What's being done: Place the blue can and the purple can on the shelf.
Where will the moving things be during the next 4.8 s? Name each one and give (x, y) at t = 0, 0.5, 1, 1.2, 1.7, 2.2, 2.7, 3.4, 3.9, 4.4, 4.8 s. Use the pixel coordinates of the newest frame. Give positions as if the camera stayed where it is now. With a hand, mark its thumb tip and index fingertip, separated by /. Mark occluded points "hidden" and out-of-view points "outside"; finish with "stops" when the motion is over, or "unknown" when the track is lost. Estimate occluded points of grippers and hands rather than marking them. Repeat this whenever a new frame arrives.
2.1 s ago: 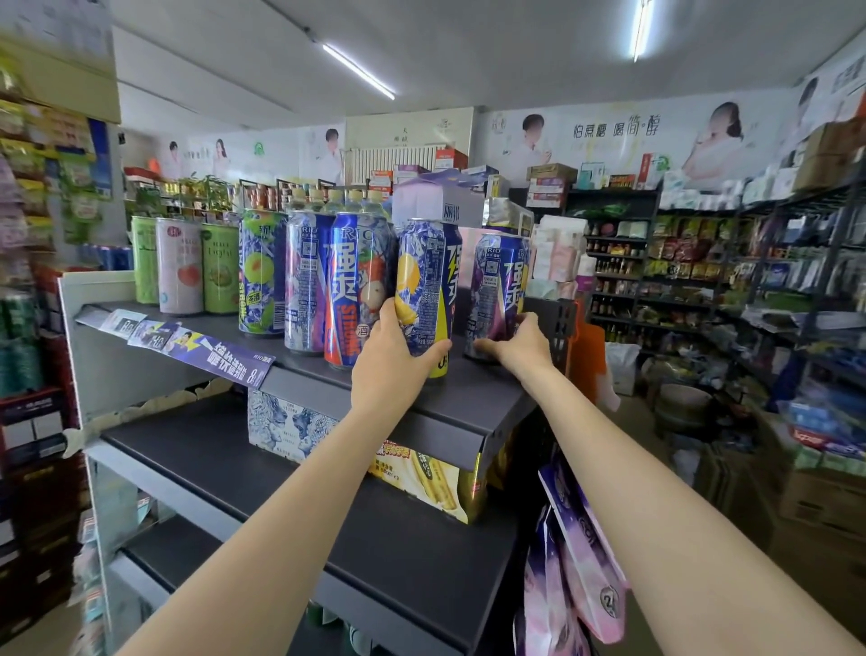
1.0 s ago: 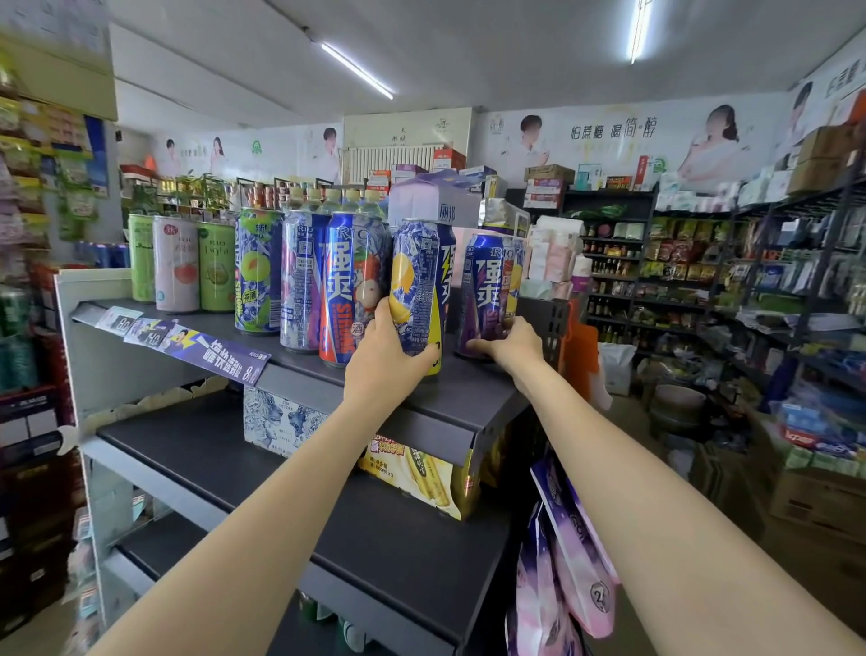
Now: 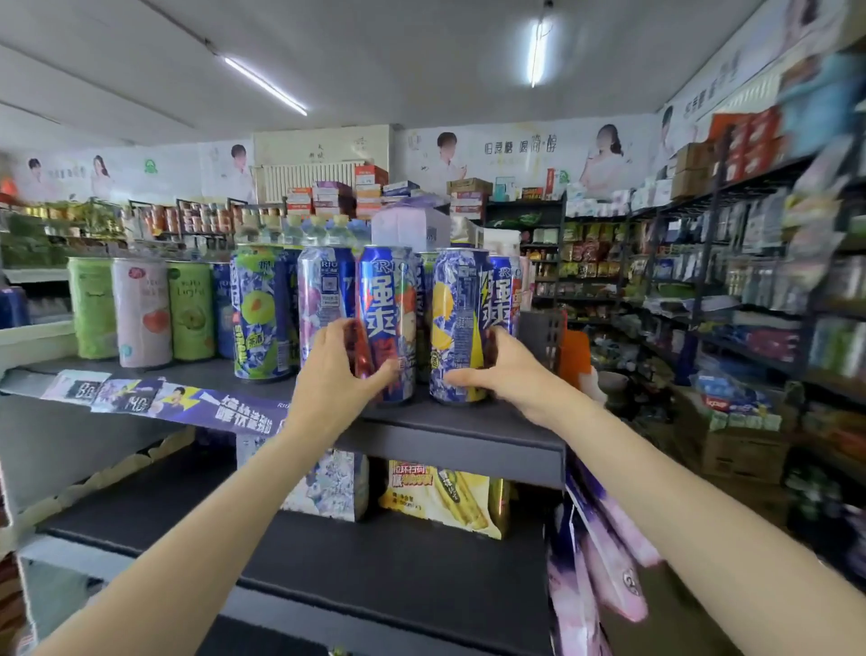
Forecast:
blue and yellow lemon can: (460, 325) (485, 321) (442, 313) stops
blue and red can: (387, 325) (376, 323) (380, 324) (389, 323) (472, 329) stops
blue and purple can: hidden hidden hidden hidden (355, 310) (355, 310) (355, 310) (355, 310) (355, 310) (366, 302) (380, 304)
blue and green melon can: hidden (453, 319) (453, 319) (453, 319) (453, 319) (453, 319) (447, 315) (442, 311) (442, 308) (443, 303) hidden
left hand: (393, 357)/(355, 317) (370, 380)/(356, 325) (323, 339)/(296, 301) (330, 353)/(305, 311) (320, 352)/(305, 320) (324, 359)/(304, 309) stops
right hand: (436, 374)/(470, 333) (447, 357)/(510, 335) (357, 339)/(413, 304) (352, 344)/(415, 305) (427, 343)/(498, 317) (391, 351)/(408, 320) (390, 370)/(409, 326) (363, 361)/(419, 342) (370, 361)/(428, 336) (378, 354)/(424, 350) (409, 358)/(450, 346)

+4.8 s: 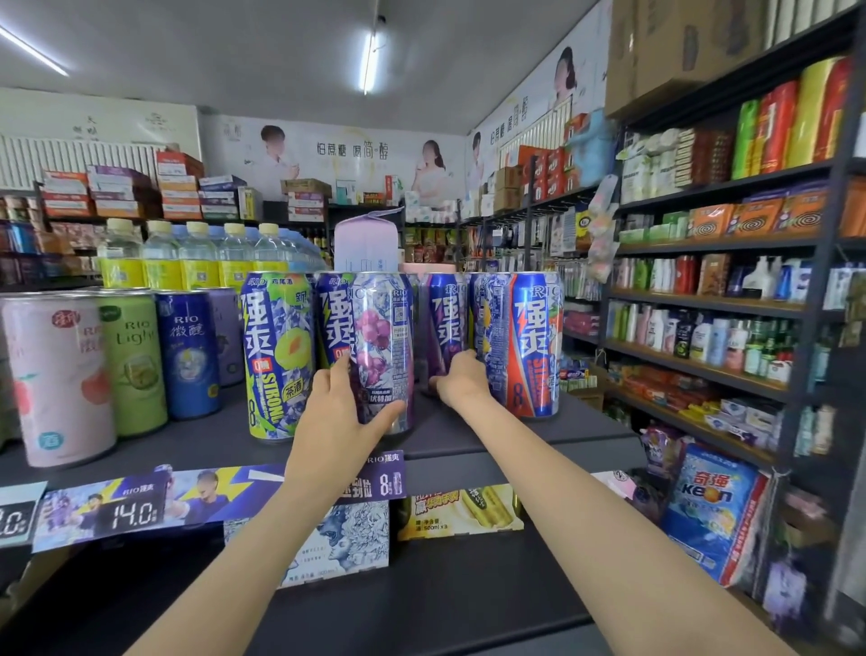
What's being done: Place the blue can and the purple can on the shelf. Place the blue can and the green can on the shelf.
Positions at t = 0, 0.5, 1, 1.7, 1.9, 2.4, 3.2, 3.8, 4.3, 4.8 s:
blue and yellow lemon can: (490, 334) (490, 334) (490, 334) (490, 334) (490, 334) (490, 334) (490, 334) (490, 334) (511, 336) (508, 336)
blue and red can: (533, 345) (533, 345) (533, 345) (533, 345) (535, 344) (466, 341) (454, 339) stops
blue and purple can: (445, 331) (447, 330) (443, 328) (423, 341) stops
right hand: (431, 380)/(463, 362) (453, 373)/(480, 351) (451, 374)/(481, 348) (493, 350)/(491, 317) (515, 367)/(567, 327) (438, 391)/(483, 361) (433, 384)/(478, 345) (444, 378)/(478, 357) (501, 359)/(537, 333) (481, 374)/(526, 349)

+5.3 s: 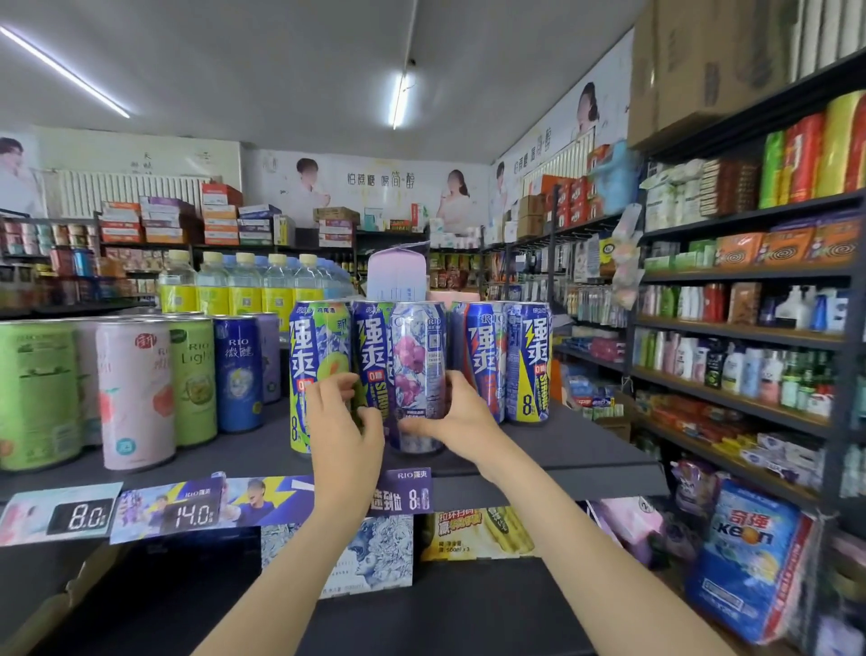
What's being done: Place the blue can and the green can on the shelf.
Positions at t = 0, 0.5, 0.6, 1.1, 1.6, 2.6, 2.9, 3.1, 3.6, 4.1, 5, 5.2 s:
silver and purple grape can: (418, 376) (417, 365) (405, 362) (391, 360) (388, 357) (367, 347) (367, 347) (367, 347) (367, 347) hidden hidden hidden
blue and green melon can: (321, 376) (321, 376) (318, 375) (306, 372) (305, 376) (305, 376) (306, 375) (305, 376) (306, 376) (297, 376) (263, 374) (264, 372)
blue and green melon can: (372, 365) (372, 365) (372, 365) (372, 365) (372, 365) (368, 369) (403, 368) (430, 366) (437, 367) stops
blue and yellow lemon can: hidden hidden hidden hidden hidden hidden (339, 363) (339, 363) (339, 363) (339, 363) (368, 357) (369, 355)
left hand: (359, 405)/(357, 378) (356, 406)/(295, 359) (350, 404)/(290, 359) (336, 403)/(272, 358) (337, 405)/(272, 358) (337, 406)/(275, 359) (338, 404)/(272, 355) (337, 405)/(271, 356) (337, 404)/(274, 356) (324, 402)/(265, 358) (290, 404)/(250, 356) (290, 400)/(251, 353)
right hand: (396, 421)/(428, 375) (422, 407)/(471, 371) (412, 404)/(457, 376) (404, 403)/(449, 375) (410, 391)/(444, 375) (350, 401)/(387, 375) (377, 405)/(425, 382) (402, 404)/(454, 380) (418, 403)/(460, 370) (400, 393)/(428, 357) (343, 386)/(389, 362) (344, 381)/(390, 363)

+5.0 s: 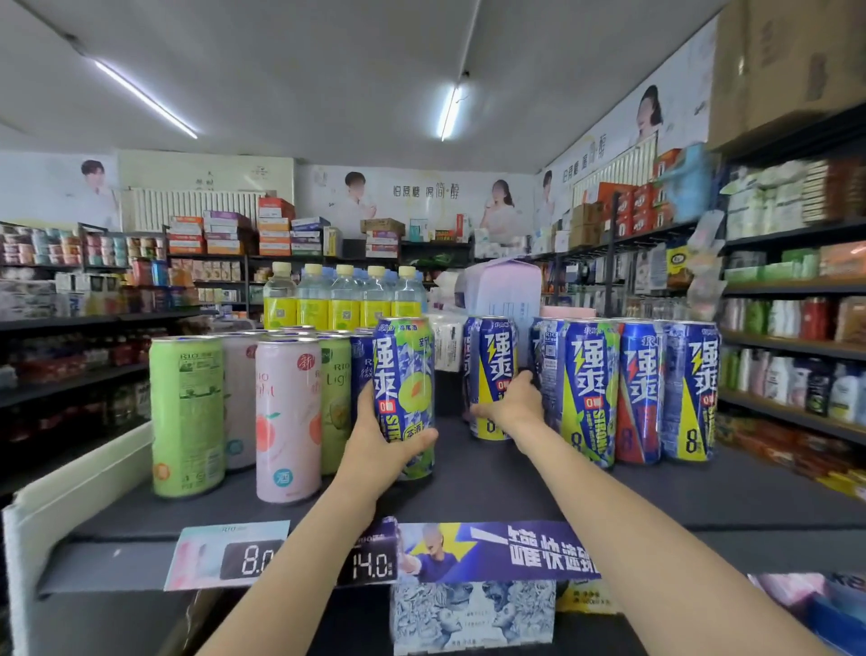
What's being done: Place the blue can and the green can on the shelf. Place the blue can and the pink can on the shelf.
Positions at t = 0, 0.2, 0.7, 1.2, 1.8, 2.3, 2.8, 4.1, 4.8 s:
blue and green melon can: (403, 398) (404, 395) (405, 397) (503, 399) (519, 395) (519, 395) (519, 395) (525, 389) (525, 390)
left hand: (436, 432)/(384, 376) (436, 428)/(386, 373) (434, 438)/(389, 378) (524, 451)/(482, 383) (499, 364)/(465, 339) (507, 330)/(486, 342) (492, 340)/(525, 361) (543, 445)/(494, 358) (548, 430)/(500, 369)
right hand: (469, 410)/(514, 384) (469, 405)/(516, 385) (506, 421)/(515, 391) (571, 430)/(615, 383) (526, 407)/(556, 327) (494, 424)/(519, 327) (494, 422)/(517, 329) (521, 458)/(537, 350) (589, 456)/(594, 362)

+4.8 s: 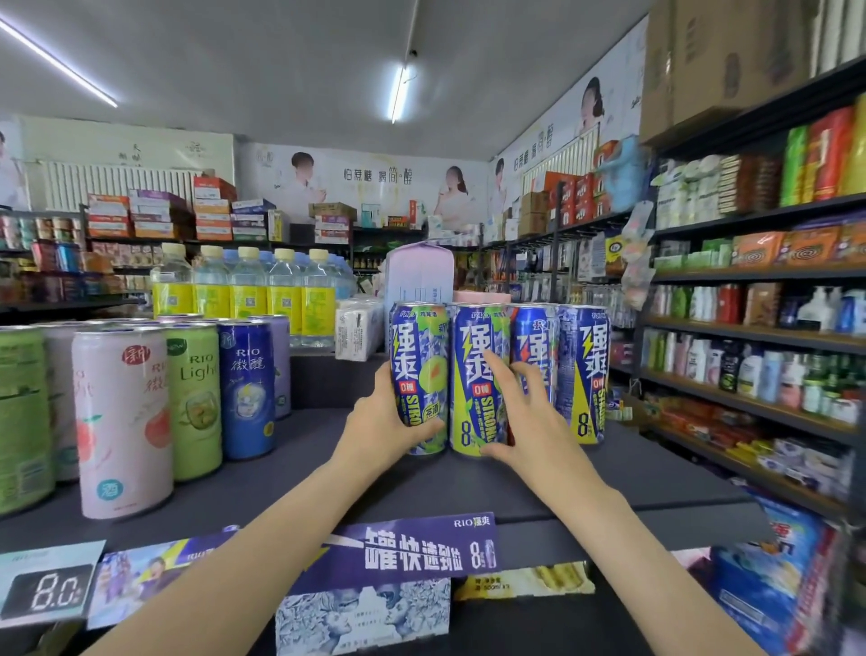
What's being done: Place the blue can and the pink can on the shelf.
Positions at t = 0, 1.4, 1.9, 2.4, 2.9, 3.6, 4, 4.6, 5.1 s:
blue and green melon can: (419, 379) (352, 378) (350, 378) (400, 384) (420, 380) (418, 374) (416, 376) (418, 375) (423, 377)
blue and yellow lemon can: hidden (414, 366) (409, 367) (446, 367) hidden hidden hidden hidden hidden
left hand: (441, 419)/(397, 357) (368, 404)/(328, 364) (365, 406)/(326, 366) (417, 421)/(384, 379) (440, 414)/(402, 373) (479, 412)/(378, 366) (478, 412)/(378, 367) (477, 415)/(383, 364) (291, 396)/(279, 350)
right hand: (480, 444)/(483, 348) (398, 422)/(422, 364) (409, 430)/(405, 391) (465, 420)/(509, 405) (459, 413)/(495, 401) (519, 407)/(558, 393) (552, 388)/(579, 385) (564, 423)/(599, 385) (432, 375)/(453, 322)

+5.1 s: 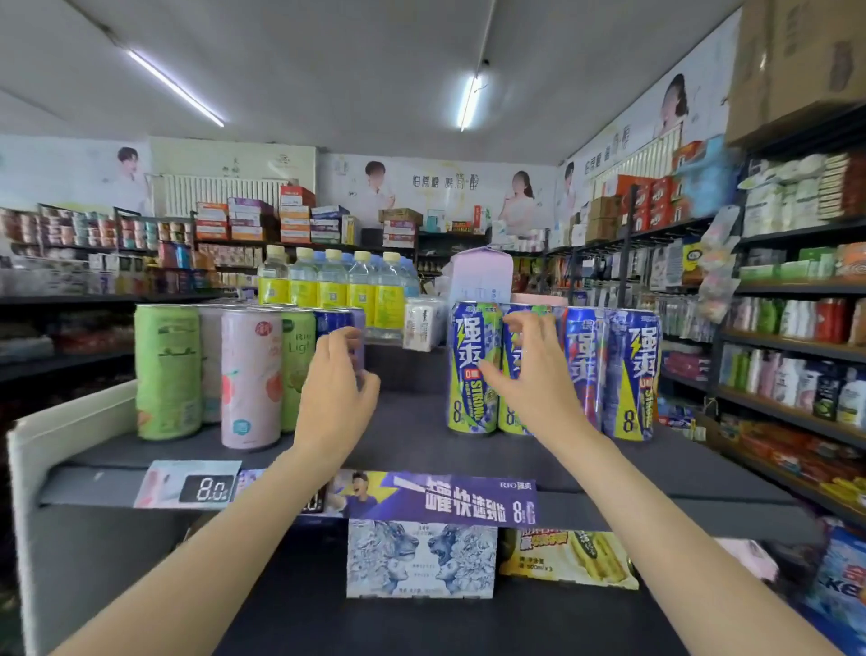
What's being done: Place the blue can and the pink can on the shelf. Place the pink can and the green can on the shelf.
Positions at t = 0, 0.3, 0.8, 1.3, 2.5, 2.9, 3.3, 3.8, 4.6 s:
slim blue RIO can: (338, 338) (338, 338) (328, 364) (358, 352) (241, 335) stops
pink peach RIO can: (252, 379) (252, 379) (240, 375) (246, 376) (234, 376) (235, 376) (236, 376) (291, 377) (377, 366)
green RIO Light can: (298, 368) (298, 368) (298, 368) (298, 368) (332, 366) (377, 360) (377, 358) (348, 357) (348, 357)
left hand: (363, 369)/(356, 332) (262, 361)/(228, 315) (273, 398)/(248, 361) (276, 402)/(260, 359) (265, 399)/(248, 366) (263, 398)/(249, 366) (264, 400)/(250, 366) (317, 398)/(300, 380) (269, 382)/(262, 352)
right hand: (479, 361)/(500, 317) (330, 376)/(378, 336) (319, 394)/(351, 368) (360, 381)/(391, 360) (312, 403)/(339, 373) (357, 391)/(388, 371) (355, 388)/(396, 365) (349, 419)/(361, 385) (358, 396)/(384, 365)

